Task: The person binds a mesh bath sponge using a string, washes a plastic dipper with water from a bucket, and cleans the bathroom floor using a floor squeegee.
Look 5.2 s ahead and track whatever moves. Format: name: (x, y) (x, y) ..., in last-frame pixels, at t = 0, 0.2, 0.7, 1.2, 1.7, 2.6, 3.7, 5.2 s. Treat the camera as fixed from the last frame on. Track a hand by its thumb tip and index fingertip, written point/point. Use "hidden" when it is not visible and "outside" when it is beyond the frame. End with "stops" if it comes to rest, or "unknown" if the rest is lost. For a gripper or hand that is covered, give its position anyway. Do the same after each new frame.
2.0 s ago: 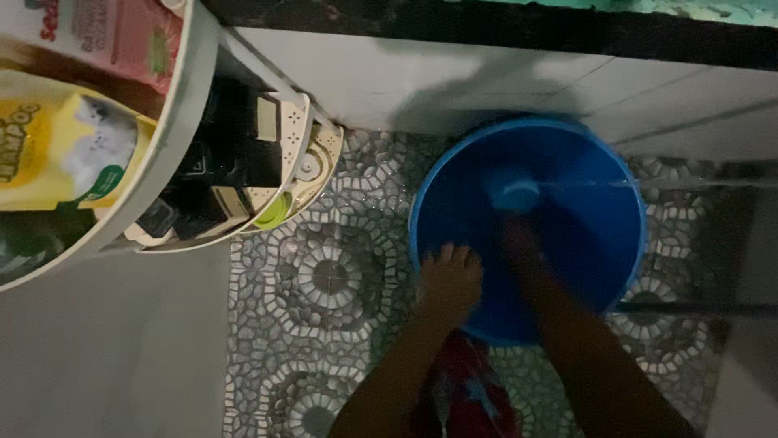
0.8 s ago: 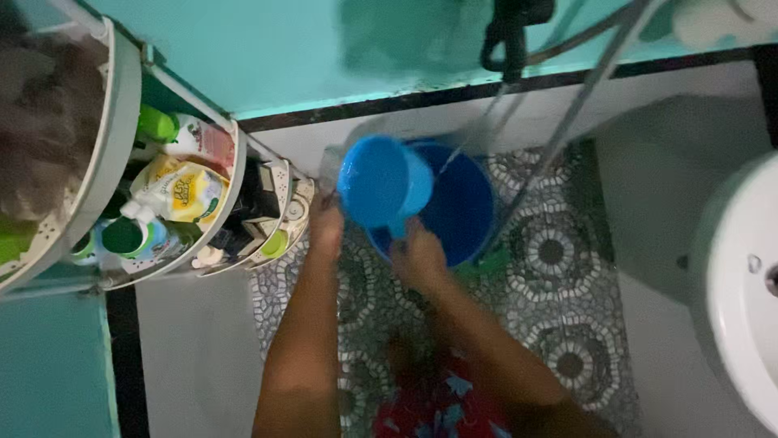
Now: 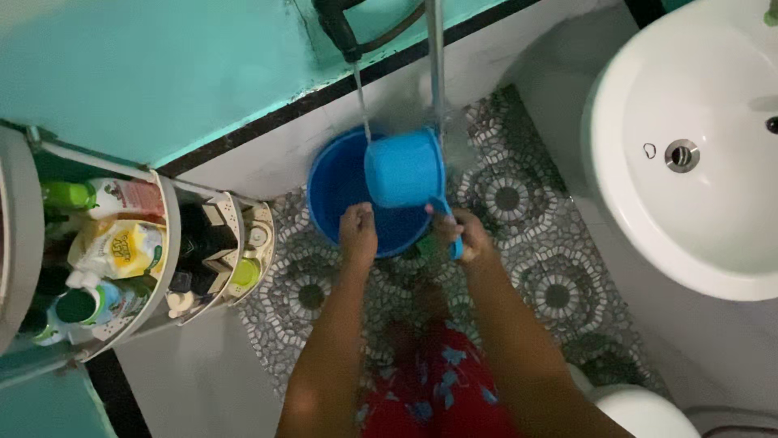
blue plastic dipper: (407, 173) (387, 175) (361, 215) (392, 213) (350, 195) (516, 283) (658, 393) outside
left hand: (368, 206)/(366, 223) (354, 221)/(352, 231) (338, 250)/(332, 240) (351, 257)/(347, 247) (330, 235)/(317, 219) (487, 278)/(480, 278) outside outside
right hand: (447, 214)/(431, 210) (423, 206)/(405, 209) (355, 230)/(356, 236) (367, 224)/(372, 229) (357, 214)/(356, 225) (559, 331)/(553, 329) outside outside

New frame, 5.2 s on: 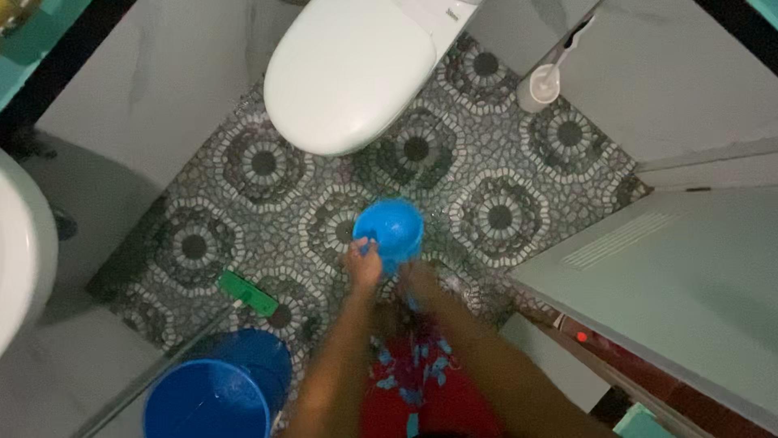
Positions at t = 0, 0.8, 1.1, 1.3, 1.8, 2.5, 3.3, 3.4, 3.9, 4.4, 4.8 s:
blue plastic dipper: (389, 234) (357, 239) (283, 351) outside outside stops
long-handled green floor squeegee: (140, 387) (140, 387) (140, 387) (140, 387) outside outside outside outside outside (187, 415) (145, 360)
left hand: (373, 239)/(364, 238) (335, 267)/(328, 259) (273, 395)/(256, 403) outside outside outside (230, 418)/(246, 423) (235, 432)/(234, 437) outside (228, 381)/(203, 377) (153, 335)/(150, 334)
right hand: (401, 263)/(397, 270) (382, 240)/(378, 252) (294, 366)/(304, 368) outside outside outside outside outside outside outside (161, 369)/(180, 358)

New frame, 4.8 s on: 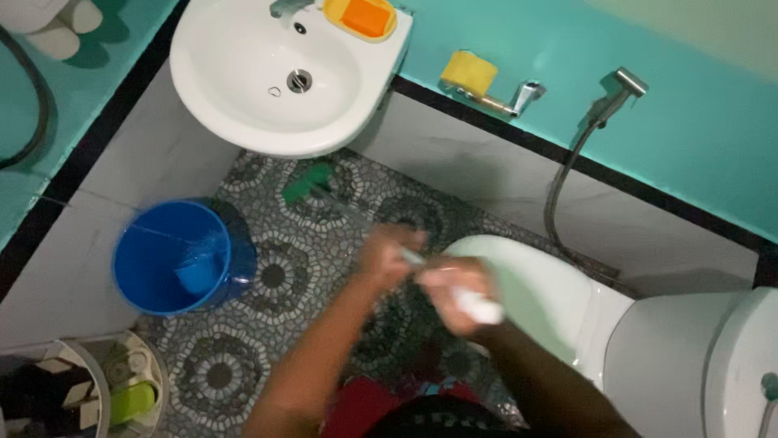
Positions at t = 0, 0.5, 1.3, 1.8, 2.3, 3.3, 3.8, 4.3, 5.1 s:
long-handled green floor squeegee: (389, 243) (410, 229) (450, 230) (457, 213) (462, 228) (468, 282) (450, 268) (388, 225) (401, 217)
left hand: (420, 252)/(417, 248) (442, 222)/(427, 233) (482, 220)/(468, 234) (489, 203)/(468, 218) (487, 215)/(473, 229) (496, 267)/(484, 279) (477, 253)/(469, 267) (408, 209)/(405, 228) (433, 220)/(418, 197)
right hand: (424, 285)/(429, 293) (472, 259)/(478, 274) (524, 238)/(513, 264) (528, 234)/(536, 252) (540, 270)/(542, 280) (573, 334)/(576, 342) (517, 270)/(515, 275) (428, 252)/(428, 257) (429, 205)/(435, 212)

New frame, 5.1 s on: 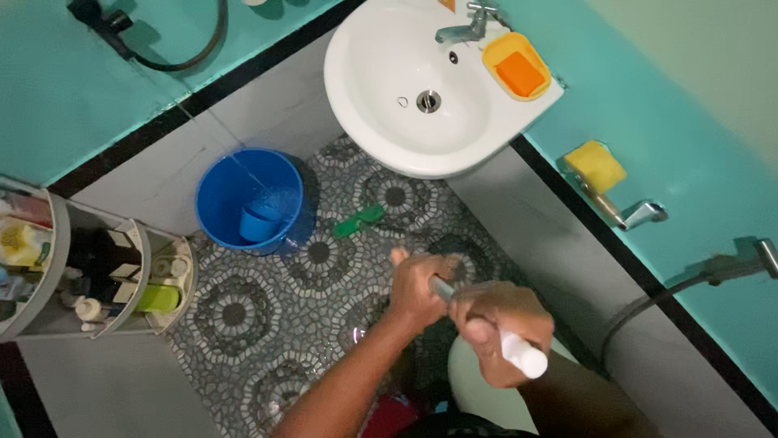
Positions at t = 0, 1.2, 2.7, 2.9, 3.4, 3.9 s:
long-handled green floor squeegee: (419, 273) (438, 256) outside outside outside outside
left hand: (447, 291)/(445, 263) (470, 256)/(459, 268) (406, 410)/(405, 409) (398, 393)/(393, 404) (355, 418)/(351, 429) outside
right hand: (440, 297)/(443, 305) (483, 281)/(480, 288) outside outside outside outside

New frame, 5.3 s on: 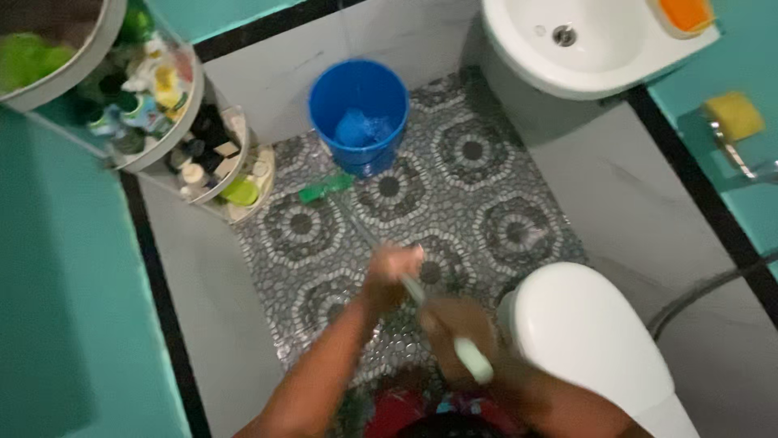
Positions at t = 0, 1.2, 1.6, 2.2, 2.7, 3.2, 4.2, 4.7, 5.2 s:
long-handled green floor squeegee: (393, 268) (419, 295) (409, 268) (422, 253) (372, 201) (373, 161) (429, 194) (443, 273) (463, 325)
left hand: (420, 258)/(412, 272) (452, 276)/(447, 294) (428, 241)/(424, 263) (432, 223)/(440, 247) (396, 187)/(388, 193) (395, 165)/(382, 148) (424, 164)/(428, 177) (417, 235)/(429, 249) (442, 287)/(442, 290)
right hand: (414, 322)/(416, 322) (490, 344)/(490, 342) (483, 293)/(482, 296) (518, 236)/(514, 249) (433, 141)/(439, 165) (452, 62)/(431, 82) (485, 131)/(480, 139) (492, 205)/(495, 209) (489, 262)/(497, 251)

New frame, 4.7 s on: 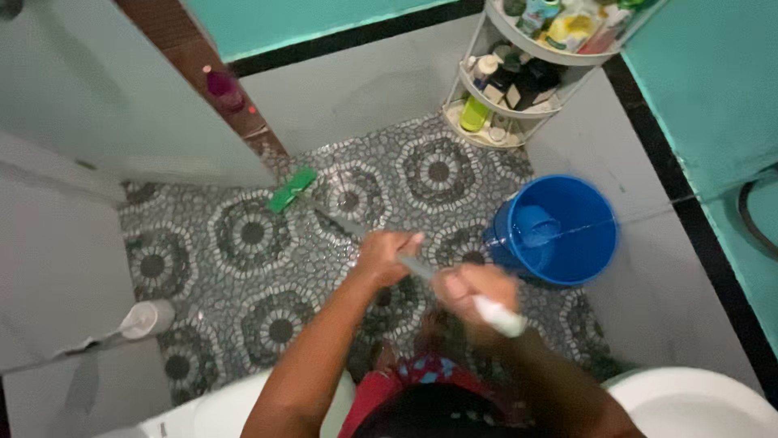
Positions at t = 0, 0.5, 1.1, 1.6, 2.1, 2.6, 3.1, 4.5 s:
long-handled green floor squeegee: (387, 249) (335, 267) (288, 271) (305, 304) (293, 309) (259, 328) (216, 369) (284, 321)
left hand: (425, 238)/(409, 252) (371, 260)/(367, 261) (325, 253)/(328, 262) (349, 270)/(351, 284) (334, 266)/(344, 289) (295, 285)/(306, 295) (250, 322)/(257, 337) (322, 287)/(324, 295)
right hand: (456, 285)/(449, 296) (396, 283)/(406, 298) (319, 293)/(325, 301) (360, 292)/(389, 304) (339, 272)/(340, 284) (294, 293)/(326, 300) (240, 354)/(267, 351) (321, 303)/(352, 309)

